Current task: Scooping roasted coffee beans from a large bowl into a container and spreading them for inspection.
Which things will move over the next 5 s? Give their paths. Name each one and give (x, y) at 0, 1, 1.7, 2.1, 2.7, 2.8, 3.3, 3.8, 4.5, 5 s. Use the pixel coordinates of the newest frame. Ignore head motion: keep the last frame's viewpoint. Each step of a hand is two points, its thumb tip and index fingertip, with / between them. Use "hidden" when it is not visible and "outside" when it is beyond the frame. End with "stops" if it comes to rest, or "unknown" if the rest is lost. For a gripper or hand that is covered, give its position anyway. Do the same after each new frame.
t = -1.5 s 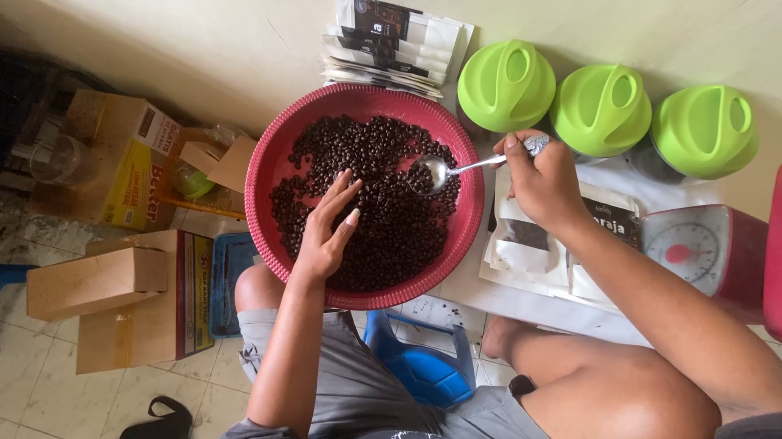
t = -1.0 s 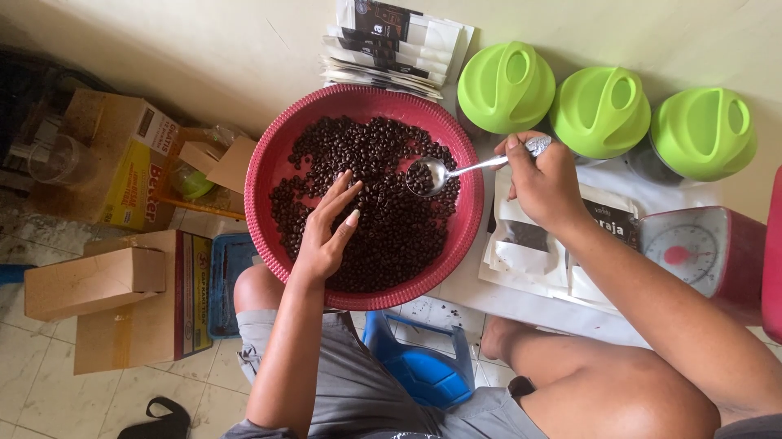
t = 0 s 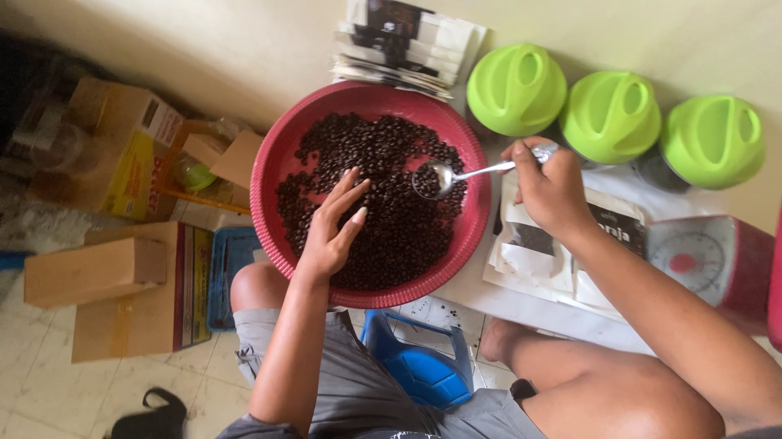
left hand: (366, 213)/(369, 181) (385, 227)/(384, 196) stops
right hand: (520, 149)/(503, 163) (508, 155)/(499, 165) (506, 161)/(502, 168) (506, 160)/(501, 167) (506, 160)/(501, 164) (508, 159)/(502, 165) (509, 157)/(503, 161) (513, 152)/(500, 158) (520, 152)/(507, 163) (518, 160)/(502, 170)

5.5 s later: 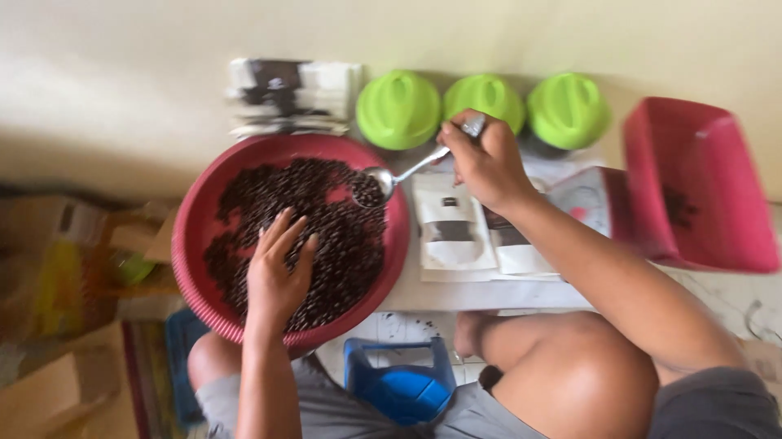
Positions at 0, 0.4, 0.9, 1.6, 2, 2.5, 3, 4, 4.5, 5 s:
metal spoon: (415, 167) (544, 173) (689, 206) (727, 210) (714, 192) (682, 209) (704, 213) (762, 224) (774, 256) (489, 268)
left hand: (316, 240)/(306, 220) (373, 218)/(368, 191) (452, 228)/(448, 199) (488, 243)/(487, 217) (506, 256)/(509, 233) (565, 294)/(571, 273) (585, 343)/(592, 305) (615, 341)/(619, 309) (509, 265)/(520, 245) (405, 275)/(403, 253)
right hand: (446, 130)/(441, 145) (590, 139)/(579, 144) (753, 181)/(760, 179) outside/(774, 203) outside/(779, 190) outside unknown

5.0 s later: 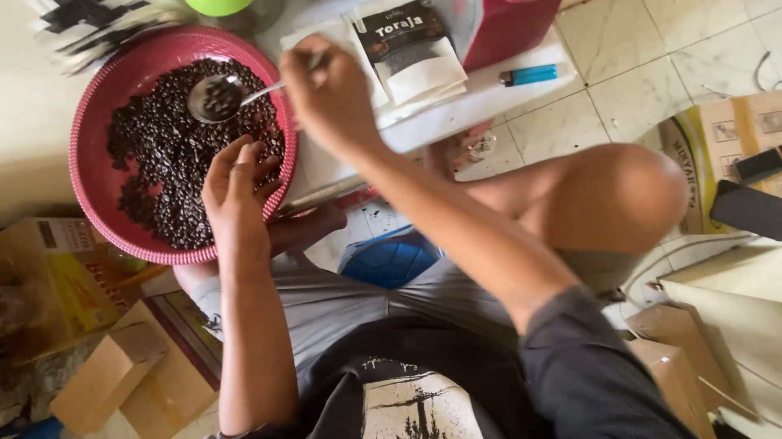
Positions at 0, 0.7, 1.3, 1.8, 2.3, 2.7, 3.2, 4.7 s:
metal spoon: (257, 94) (317, 26) hidden hidden hidden (211, 179) (227, 184) (227, 184)
left hand: (248, 156)/(252, 139) (248, 153)/(262, 139) (270, 118)/(280, 101) (229, 141)/(237, 125) (211, 164)/(212, 146) (197, 181)/(197, 177) (266, 155)/(265, 150) (352, 125)/(351, 109)
right hand: (287, 65)/(281, 73) (359, 23)/(349, 33) outside unknown

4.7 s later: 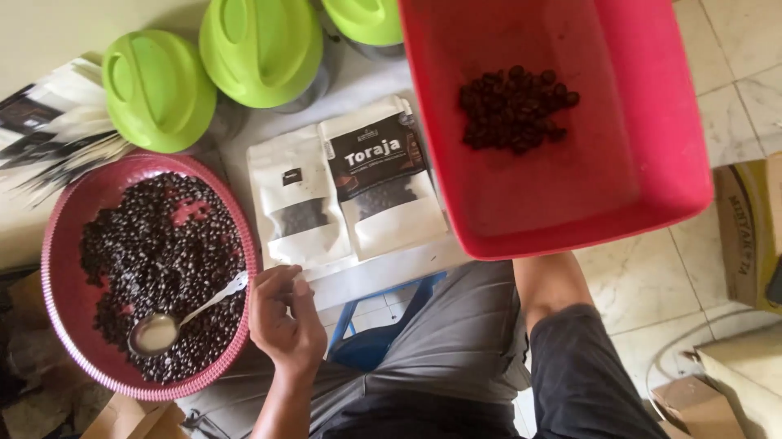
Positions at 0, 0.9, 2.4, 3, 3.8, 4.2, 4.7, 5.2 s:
metal spoon: (189, 316) (189, 316) (189, 316) (189, 316) (189, 316) (189, 316) (196, 311) (117, 336)
red cigarette pack: hidden (498, 234) (611, 336) hidden hidden hidden hidden hidden
white coffee pouch with small black label: (297, 205) (297, 205) (297, 205) (297, 205) (297, 205) (297, 205) (271, 187) (178, 248)
left hand: (301, 285)/(296, 271) (265, 325)/(258, 313) (259, 333)/(258, 320) (231, 343)/(219, 337) (87, 383)/(86, 375) (70, 379)/(62, 373) (133, 345)/(119, 338) (115, 348)/(103, 339)
right hand: (519, 153)/(515, 155) (503, 225)/(532, 210) (624, 329)/(642, 324) (462, 285)/(469, 264) (396, 324)/(397, 315) (229, 316)/(225, 293) (237, 292)/(237, 279) (157, 314)/(162, 306)

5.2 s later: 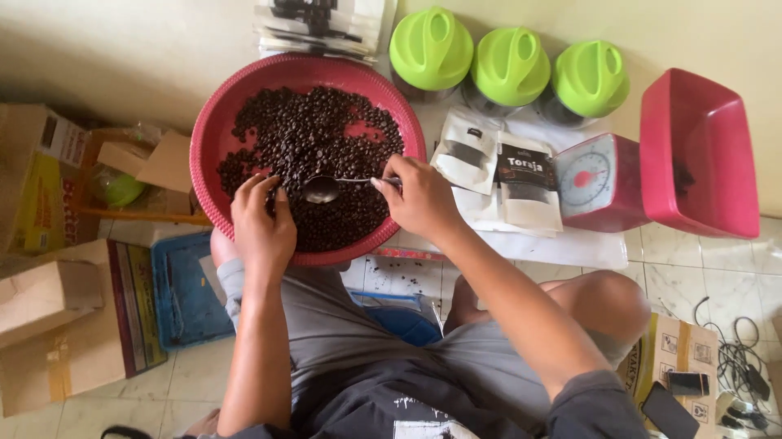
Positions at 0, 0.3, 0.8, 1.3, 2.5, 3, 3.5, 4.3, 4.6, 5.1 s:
metal spoon: (351, 182) (390, 136) (416, 121) (434, 90) (426, 94) (392, 156) (394, 159) (424, 126) stops
white coffee pouch with small black label: (466, 150) (473, 154) (486, 161) (499, 169) (495, 95) stops
left hand: (282, 195)/(276, 182) (392, 230)/(400, 218) (480, 218)/(471, 192) (476, 240)/(477, 199) (410, 198)/(401, 174) (337, 178)/(305, 161) (334, 160)/(330, 138) (344, 151)/(331, 134) stops
right hand: (379, 186)/(386, 183) (406, 132)/(408, 124) (427, 115)/(421, 108) (445, 87)/(435, 82) (437, 96)/(429, 97) (403, 144)/(401, 151) (410, 136)/(402, 150) (451, 105)/(440, 121) (454, 98)/(442, 116) (459, 101)/(447, 117)

